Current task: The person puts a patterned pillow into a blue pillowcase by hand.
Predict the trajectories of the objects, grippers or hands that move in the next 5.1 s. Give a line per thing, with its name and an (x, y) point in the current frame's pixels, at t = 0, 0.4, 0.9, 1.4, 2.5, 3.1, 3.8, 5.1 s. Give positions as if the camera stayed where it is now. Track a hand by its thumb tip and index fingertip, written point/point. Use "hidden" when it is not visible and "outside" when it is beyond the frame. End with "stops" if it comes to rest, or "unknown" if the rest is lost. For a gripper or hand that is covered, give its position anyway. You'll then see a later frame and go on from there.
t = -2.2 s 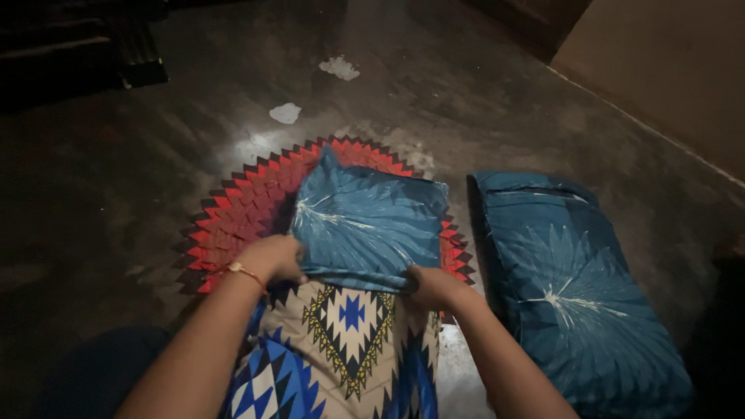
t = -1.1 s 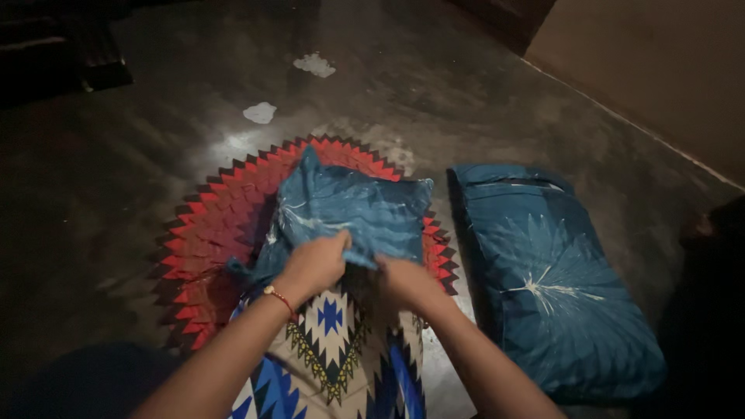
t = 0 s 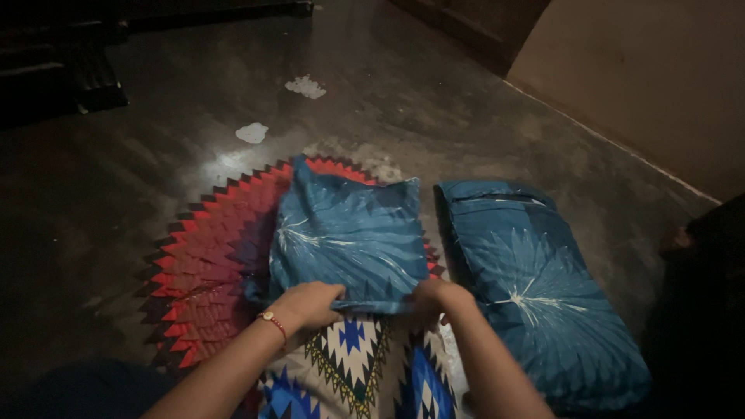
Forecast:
blue leaf-print pillowcase: (349, 241) (350, 241) (349, 243) (351, 242) (351, 253) (403, 185) (357, 226) (347, 238)
geometric patterned pillow: (359, 367) (355, 377) (354, 385) (354, 384) (360, 391) (405, 355) (331, 367) (322, 376)
left hand: (339, 321)/(339, 298) (340, 320)/(341, 299) (339, 322)/(342, 300) (344, 306)/(335, 302) (295, 336)/(278, 316) (353, 270)/(367, 254) (320, 288)/(314, 239) (309, 312)/(316, 286)
right hand: (418, 318)/(416, 305) (421, 309)/(422, 304) (418, 322)/(414, 300) (384, 298)/(384, 294) (401, 315)/(432, 315) (419, 233)/(415, 232) (371, 317)/(376, 288) (371, 319)/(373, 307)

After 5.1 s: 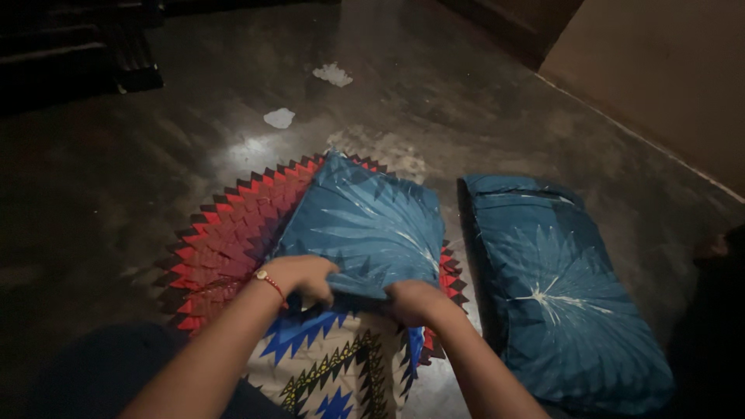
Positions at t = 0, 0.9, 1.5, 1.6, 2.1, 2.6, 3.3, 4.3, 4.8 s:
blue leaf-print pillowcase: (367, 229) (368, 229) (363, 238) (368, 237) (350, 238) (353, 248) (354, 231) (354, 200) (347, 182)
geometric patterned pillow: (338, 363) (334, 362) (330, 369) (333, 371) (326, 380) (330, 386) (334, 367) (362, 334) (352, 340)
left hand: (327, 299)/(335, 275) (294, 276)/(304, 255) (274, 283)/(270, 281) (293, 287)/(300, 260) (341, 304)/(336, 304) (302, 328)/(297, 299) (353, 290)/(338, 279) (348, 251)/(356, 203) (379, 218)/(366, 197)
right hand: (388, 310)/(390, 298) (379, 307)/(384, 283) (373, 333)/(385, 322) (372, 337)/(380, 326) (379, 314)/(367, 286) (386, 339)/(382, 332) (420, 260)/(420, 252) (388, 271)/(414, 241) (356, 278)/(372, 228)

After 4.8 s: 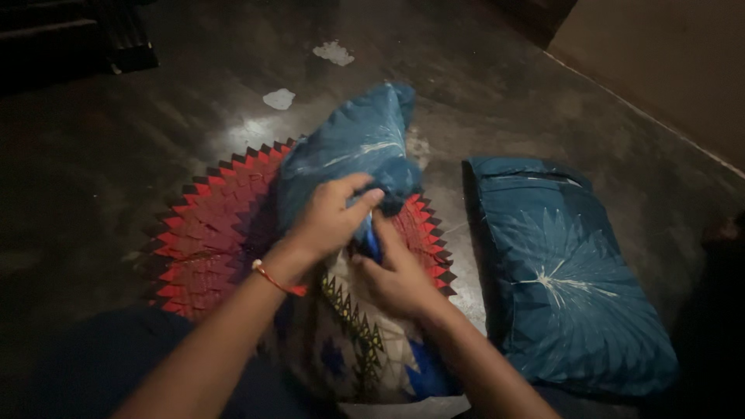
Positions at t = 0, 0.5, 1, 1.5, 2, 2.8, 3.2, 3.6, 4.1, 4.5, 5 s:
blue leaf-print pillowcase: (349, 161) (358, 199) (362, 221) (380, 204) (398, 204) (400, 215) (445, 185) (425, 207) (482, 214) (403, 224) (395, 213)
geometric patterned pillow: (355, 320) (377, 332) (370, 343) (403, 316) (389, 343) (418, 364) (443, 336) (460, 368) (446, 370) (371, 349) (381, 333)
left hand: (382, 197)/(369, 176) (378, 284)/(384, 233) (361, 333)/(341, 303) (352, 245)/(342, 248) (421, 263)/(431, 234) (458, 315)/(480, 297) (450, 259)/(456, 252) (492, 312)/(499, 303) (482, 335)/(479, 301) (352, 258)/(364, 250) (358, 230)/(366, 217)
right hand: (359, 259)/(375, 208) (417, 265)/(418, 257) (380, 339)/(394, 315) (316, 334)/(322, 280) (364, 272)/(371, 259) (406, 280)/(413, 271) (437, 260)/(445, 256) (427, 261)/(435, 255) (390, 312)/(397, 298) (330, 326)/(337, 307) (415, 284)/(420, 247)

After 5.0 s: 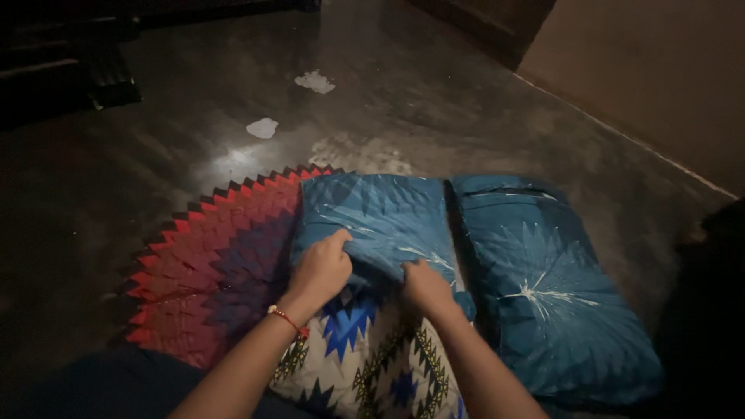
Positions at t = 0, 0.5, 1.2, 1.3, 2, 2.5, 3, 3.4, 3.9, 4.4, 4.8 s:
blue leaf-print pillowcase: (376, 233) (375, 225) (367, 263) (366, 264) (366, 267) (348, 214) (339, 223) (340, 224) (349, 231) (346, 226) (352, 233)
geometric patterned pillow: (367, 355) (367, 349) (365, 393) (360, 396) (347, 384) (339, 356) (333, 342) (330, 337) (336, 348) stops
left hand: (340, 251)/(347, 238) (368, 265)/(368, 230) (344, 339)/(338, 337) (348, 352)/(341, 323) (308, 266)/(301, 276) (296, 229)/(282, 229) (356, 330)/(332, 253) (351, 331)/(332, 254) (332, 308)/(340, 258) (331, 301)/(335, 254) (325, 309)/(337, 260)
right hand: (399, 303)/(403, 266) (409, 253)/(407, 230) (386, 353)/(386, 330) (383, 342)/(382, 317) (410, 294)/(410, 294) (411, 269)/(416, 251) (406, 299)/(402, 283) (388, 312)/(389, 289) (371, 327)/(380, 321) (367, 323)/(369, 264) (373, 327)/(368, 311)

